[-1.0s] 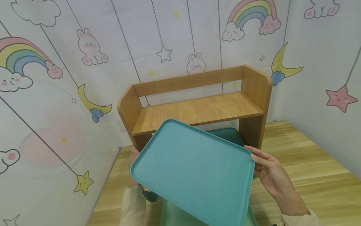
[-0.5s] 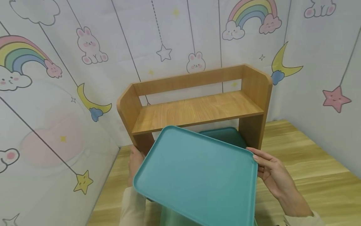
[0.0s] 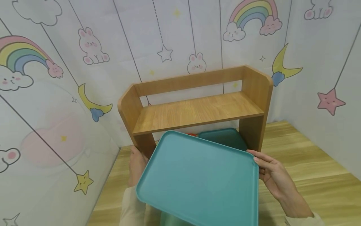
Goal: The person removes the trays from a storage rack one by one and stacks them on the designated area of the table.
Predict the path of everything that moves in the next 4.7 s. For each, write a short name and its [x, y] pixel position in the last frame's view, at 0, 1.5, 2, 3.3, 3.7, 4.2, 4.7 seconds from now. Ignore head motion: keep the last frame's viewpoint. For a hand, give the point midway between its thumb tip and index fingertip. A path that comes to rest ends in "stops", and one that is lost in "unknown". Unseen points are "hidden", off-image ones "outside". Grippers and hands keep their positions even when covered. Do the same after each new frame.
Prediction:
teal plastic tray: [200, 178] [207, 196] [209, 201] [207, 208] [208, 209] stops
right hand: [247, 154] [244, 164] [243, 167] [235, 172] [234, 173] [232, 177] [232, 179]

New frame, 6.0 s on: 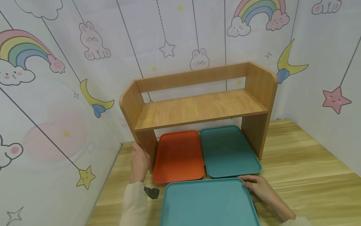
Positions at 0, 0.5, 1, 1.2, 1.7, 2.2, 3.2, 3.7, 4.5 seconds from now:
right hand: [236, 179] [236, 180] [236, 180] [236, 180] [240, 178] [254, 173] [253, 168] stops

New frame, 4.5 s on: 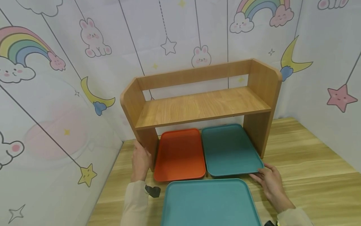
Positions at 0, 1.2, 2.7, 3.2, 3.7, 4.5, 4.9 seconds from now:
teal plastic tray: [231, 149] [232, 147] [231, 145] [229, 146] [227, 149] [224, 153] [221, 157]
right hand: [255, 165] [258, 162] [259, 159] stops

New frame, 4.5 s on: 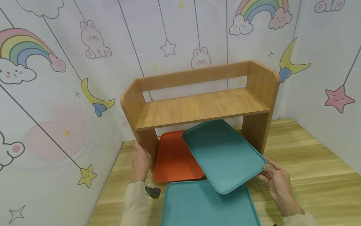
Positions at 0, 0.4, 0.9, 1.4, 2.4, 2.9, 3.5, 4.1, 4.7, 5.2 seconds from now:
teal plastic tray: [223, 154] [221, 158] [219, 162] [217, 165] [213, 175] [211, 183] [209, 190] [209, 196] [210, 201] [211, 204]
right hand: [258, 159] [257, 159] [256, 159] [255, 159] [250, 161] [246, 163] [243, 165] [240, 167] [239, 170] [238, 172]

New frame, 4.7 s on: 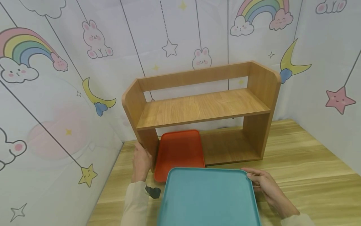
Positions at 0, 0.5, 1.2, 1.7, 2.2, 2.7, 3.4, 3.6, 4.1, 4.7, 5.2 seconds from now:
right hand: [240, 170] [238, 172] [239, 175] [238, 177] [238, 176] [233, 164] [215, 161] [211, 161] [204, 162] [201, 162] [201, 160]

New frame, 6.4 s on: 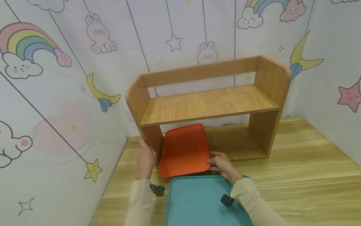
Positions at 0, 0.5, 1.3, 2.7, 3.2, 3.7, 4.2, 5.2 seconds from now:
orange plastic tray: [185, 149] [183, 149] [186, 148] [195, 148] [197, 152] [200, 153] [203, 155] [204, 163]
right hand: [205, 156] [204, 155] [209, 152] [220, 152] [224, 152] [227, 152] [231, 151] [234, 153]

